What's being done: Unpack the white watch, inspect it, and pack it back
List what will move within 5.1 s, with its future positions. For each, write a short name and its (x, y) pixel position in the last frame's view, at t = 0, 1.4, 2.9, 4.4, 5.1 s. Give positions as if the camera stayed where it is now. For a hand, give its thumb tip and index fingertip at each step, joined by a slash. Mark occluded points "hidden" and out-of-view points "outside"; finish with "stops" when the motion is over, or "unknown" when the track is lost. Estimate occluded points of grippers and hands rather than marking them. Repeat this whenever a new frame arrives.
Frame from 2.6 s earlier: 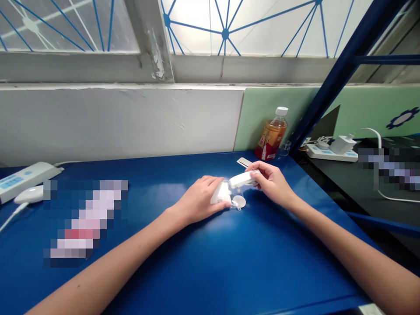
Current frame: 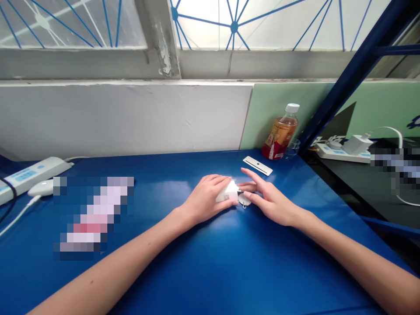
right hand: (245, 193)/(239, 168) (245, 193)/(237, 189) (241, 201)/(228, 188) (241, 200)/(230, 188) (236, 204)/(232, 188)

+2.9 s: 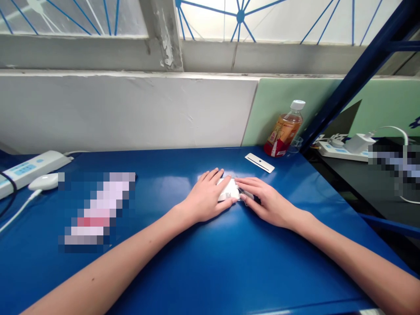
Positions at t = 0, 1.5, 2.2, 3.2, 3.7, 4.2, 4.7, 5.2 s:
right hand: (243, 197)/(230, 184) (243, 196)/(231, 184) (237, 200)/(233, 184) (241, 192)/(233, 190) (240, 197)/(230, 191) (238, 193)/(232, 194) (242, 192)/(232, 197) (242, 198)/(237, 204)

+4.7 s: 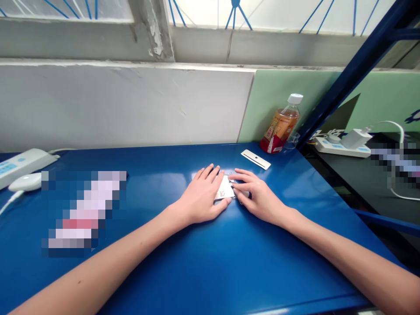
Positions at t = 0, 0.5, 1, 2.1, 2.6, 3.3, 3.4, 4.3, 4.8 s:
white wristwatch: hidden hidden hidden hidden hidden (238, 176) (242, 181) (228, 187) (227, 186)
clear plastic pouch with white label: (224, 187) (224, 187) (224, 187) (225, 186) (225, 187) (234, 178) (239, 183) (228, 190) (227, 188)
left hand: (230, 200)/(224, 174) (230, 199)/(225, 173) (230, 200)/(225, 173) (230, 197)/(231, 176) (230, 198)/(226, 174) (214, 175)/(215, 158) (210, 172)/(211, 155) (229, 211)/(227, 173) (224, 205)/(217, 168)
right hand: (237, 191)/(227, 195) (237, 197)/(232, 203) (236, 196)/(232, 202) (242, 193)/(231, 197) (240, 189)/(226, 185) (252, 169)/(250, 168) (252, 166)/(250, 169) (235, 210)/(227, 173) (238, 206)/(231, 169)

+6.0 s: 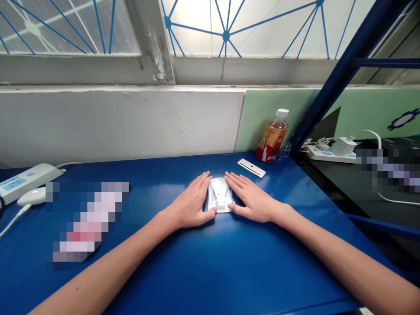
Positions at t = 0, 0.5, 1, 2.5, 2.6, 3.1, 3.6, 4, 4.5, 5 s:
clear plastic pouch with white label: (220, 195) (220, 193) (223, 194) (219, 191) (219, 191) (218, 190) (218, 185) (218, 187) (220, 188) (221, 187)
left hand: (215, 209)/(213, 179) (216, 207)/(213, 178) (219, 211)/(214, 177) (214, 207)/(210, 182) (215, 208)/(210, 182) (210, 196)/(209, 180) stops
right hand: (228, 208)/(224, 179) (226, 202)/(223, 176) (230, 203)/(226, 175) (236, 206)/(227, 177) (236, 206)/(228, 178) (239, 194)/(227, 188) (234, 184)/(232, 168) (228, 191)/(224, 176) (233, 189)/(225, 177) (234, 186)/(224, 174)

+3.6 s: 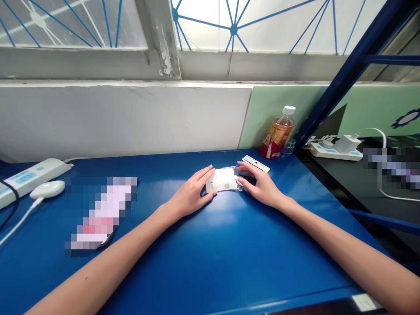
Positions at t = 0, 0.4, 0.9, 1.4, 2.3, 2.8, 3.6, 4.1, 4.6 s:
right hand: (239, 179)/(236, 164) (233, 186)/(229, 172) (237, 184)/(229, 173) (239, 181)/(228, 170) (239, 189)/(232, 181) (236, 189)/(231, 182) (246, 187)/(243, 181) (239, 192)/(231, 178) (247, 189)/(242, 181)

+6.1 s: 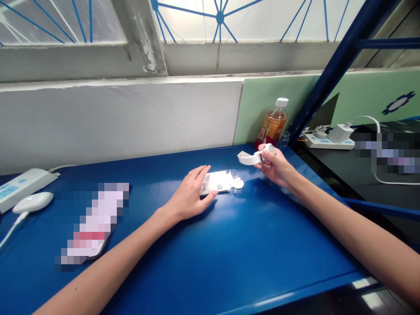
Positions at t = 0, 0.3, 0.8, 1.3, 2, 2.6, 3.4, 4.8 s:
white wristwatch: (259, 156) (253, 146) (227, 158) (225, 159) (225, 158) (224, 159) (226, 159) (228, 156)
clear plastic pouch with white label: (218, 182) (210, 178) stops
left hand: (214, 191)/(212, 168) (230, 175)/(231, 164) (234, 172)/(241, 180) (232, 177)/(241, 183) (228, 173)/(241, 181) (229, 175)/(242, 180) (219, 170)/(242, 179) (234, 175)/(247, 181)
right hand: (260, 151)/(261, 153) (249, 149)/(245, 147) (230, 137)/(213, 142) (227, 145)/(208, 149) (227, 144)/(210, 149) (237, 135)/(210, 151) (242, 132)/(211, 150) (224, 147)/(212, 149)

